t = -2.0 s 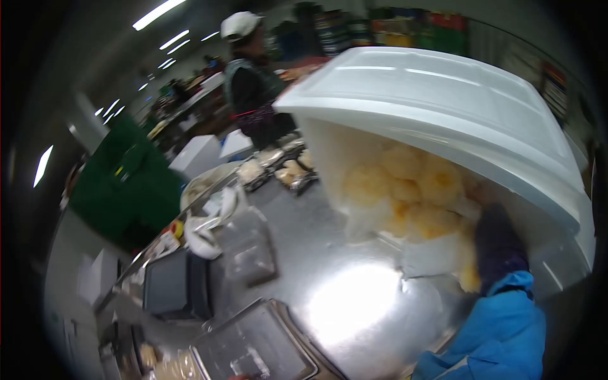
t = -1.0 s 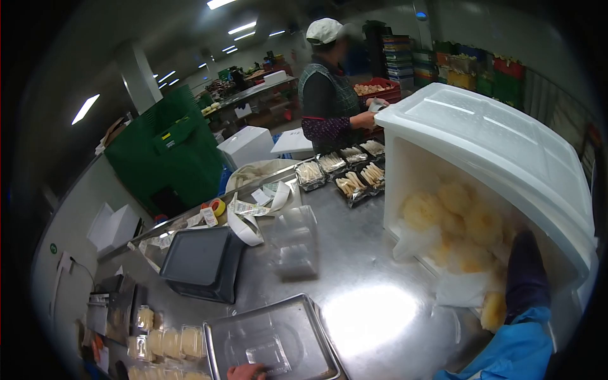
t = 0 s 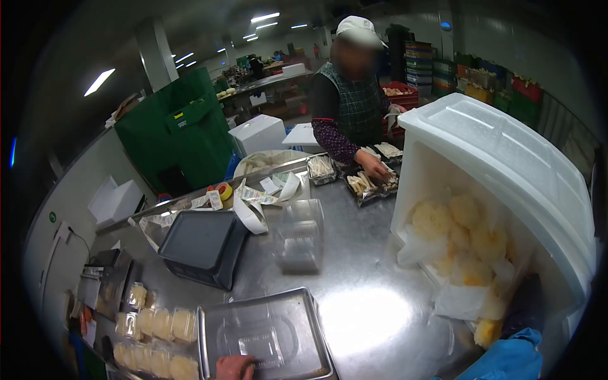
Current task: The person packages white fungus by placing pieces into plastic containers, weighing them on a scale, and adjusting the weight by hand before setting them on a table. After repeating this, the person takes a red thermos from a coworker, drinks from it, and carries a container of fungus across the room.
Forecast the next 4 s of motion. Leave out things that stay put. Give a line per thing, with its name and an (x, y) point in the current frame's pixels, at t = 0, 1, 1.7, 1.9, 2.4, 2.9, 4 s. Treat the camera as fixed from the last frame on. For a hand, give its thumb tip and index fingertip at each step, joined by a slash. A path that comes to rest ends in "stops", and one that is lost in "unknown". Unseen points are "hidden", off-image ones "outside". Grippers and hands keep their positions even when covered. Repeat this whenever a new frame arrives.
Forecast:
round white fungus piece: hidden hidden (394, 283) (321, 318) (248, 355) (248, 358) (257, 348)
clear plastic clamshell container: (258, 341) (258, 341) (258, 341) (258, 341) (254, 347) (245, 352) (260, 348)
left hand: (254, 369)/(252, 360) (250, 372)/(251, 364) (244, 366)/(225, 346) (245, 366)/(226, 345) (238, 365)/(226, 345) (205, 364)/(196, 349) (249, 361)/(245, 342)
right hand: (520, 256)/(529, 252) (520, 259)/(531, 255) (407, 290)/(404, 270) (327, 328)/(332, 297) (271, 368)/(250, 359) (314, 348)/(308, 340) (259, 366)/(267, 330)

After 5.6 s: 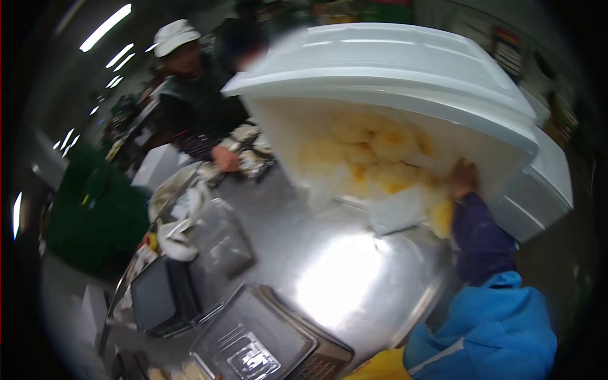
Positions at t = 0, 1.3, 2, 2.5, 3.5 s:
round white fungus piece: hidden (225, 333) (240, 363) (240, 363) (245, 366)
left hand: outside/(221, 374) outside/(234, 373) outside outside outside/(237, 370)
right hand: (451, 177)/(458, 162) (240, 351)/(224, 347) (271, 317)/(265, 317) (267, 326)/(263, 326) (247, 353)/(243, 350)

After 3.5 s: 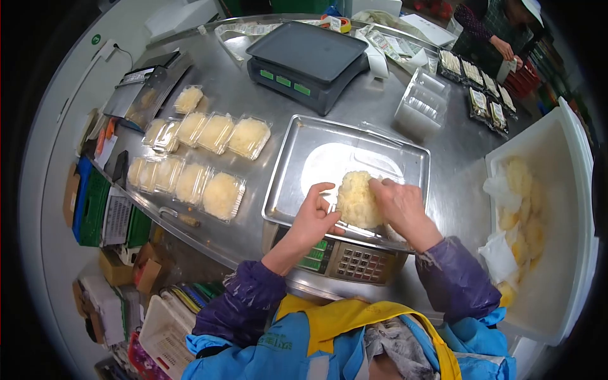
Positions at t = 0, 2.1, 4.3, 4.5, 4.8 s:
round white fungus piece: (360, 199) (221, 86) hidden hidden (210, 97)
clear plastic clamshell container: (363, 195) (221, 87) hidden hidden (210, 97)
left hand: (339, 214)/(333, 189) (221, 103)/(219, 100) unknown
right hand: (378, 193)/(377, 187) (427, 147)/(429, 139) unknown

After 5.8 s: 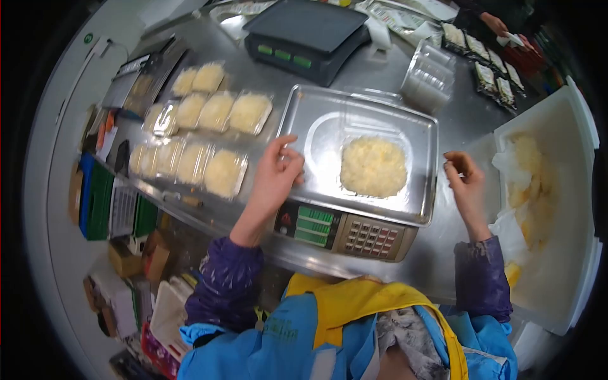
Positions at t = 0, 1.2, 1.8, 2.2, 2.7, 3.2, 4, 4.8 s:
round white fungus piece: (373, 166) (373, 166) (374, 164) (240, 67) (236, 76) stops
clear plastic clamshell container: (373, 157) (373, 168) (373, 165) (240, 67) (236, 76) stops
clear plastic clamshell container: hidden hidden hidden (440, 61) (437, 68) (397, 131) (387, 150) (379, 165)
left hand: (302, 161)/(297, 141) (340, 143)/(350, 132) (341, 191)/(349, 170) (231, 87)/(219, 79) (252, 86)/(249, 81) (320, 153)/(311, 126) (335, 180)/(325, 154) (335, 183)/(325, 165)
right hand: (447, 165)/(446, 158) (408, 185)/(405, 181) (402, 187)/(405, 178) (431, 100)/(439, 85) (436, 95)/(434, 95) (404, 155)/(400, 150) (540, 242)/(538, 244) (530, 240)/(528, 238)

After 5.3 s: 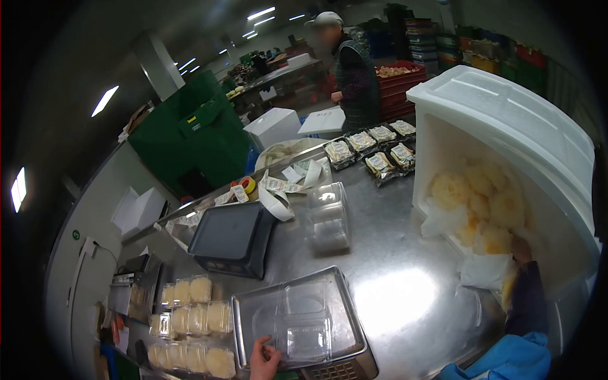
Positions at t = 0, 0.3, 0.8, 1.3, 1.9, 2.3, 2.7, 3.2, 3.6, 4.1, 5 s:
round white fungus piece: hidden hidden hidden hidden hidden hidden (480, 225) (341, 312) (298, 317) (290, 348) (290, 348)
thin white wrapping paper: hidden hidden hidden hidden hidden hidden (462, 239) (323, 335) (241, 366) outside hidden
left hand: (278, 352)/(269, 340) (278, 353)/(270, 340) (278, 351)/(270, 339) (279, 352)/(270, 339) (280, 352)/(272, 339) (279, 354)/(271, 340) (278, 353)/(270, 339) (294, 364)/(269, 332) (239, 378)/(242, 371) outside outside/(204, 371)
right hand: (511, 238)/(513, 242) (513, 225)/(511, 233) (511, 216)/(506, 222) (492, 224)/(502, 216) (488, 230)/(499, 210) (478, 226)/(489, 207) (491, 232)/(491, 216) (348, 327)/(346, 291) (310, 336)/(291, 315) (326, 328)/(317, 317) (327, 335)/(323, 330)

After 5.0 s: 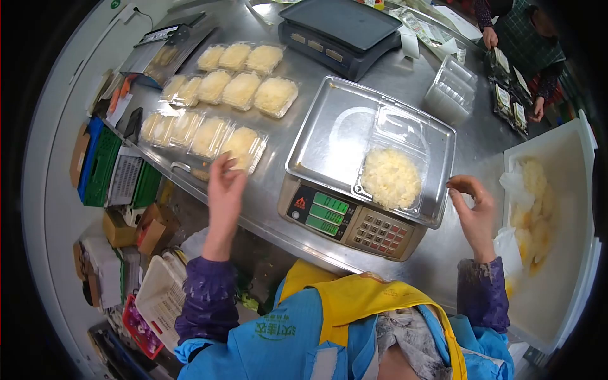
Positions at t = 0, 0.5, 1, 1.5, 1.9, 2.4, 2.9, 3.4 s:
clear plastic clamshell container: (394, 161) (394, 158) (396, 156) (397, 175) (399, 169) (399, 169) (395, 165) (340, 62)
round white fungus piece: (391, 178) (392, 168) (396, 173) (399, 171) (400, 165) (400, 165) (396, 163) (342, 62)
left hand: (245, 176)/(230, 155) (371, 185)/(365, 160) (376, 110)/(370, 104) (370, 190)/(380, 174) (359, 176)/(358, 149) (318, 147)/(315, 126) (362, 174)/(350, 141) (316, 84)/(305, 69)
right hand: (453, 191)/(453, 182) (393, 183)/(386, 173) (453, 182)/(451, 172) (423, 204)/(427, 197) (437, 196)/(438, 185) (459, 190)/(456, 184) (432, 191)/(432, 174) (408, 83)/(402, 73)

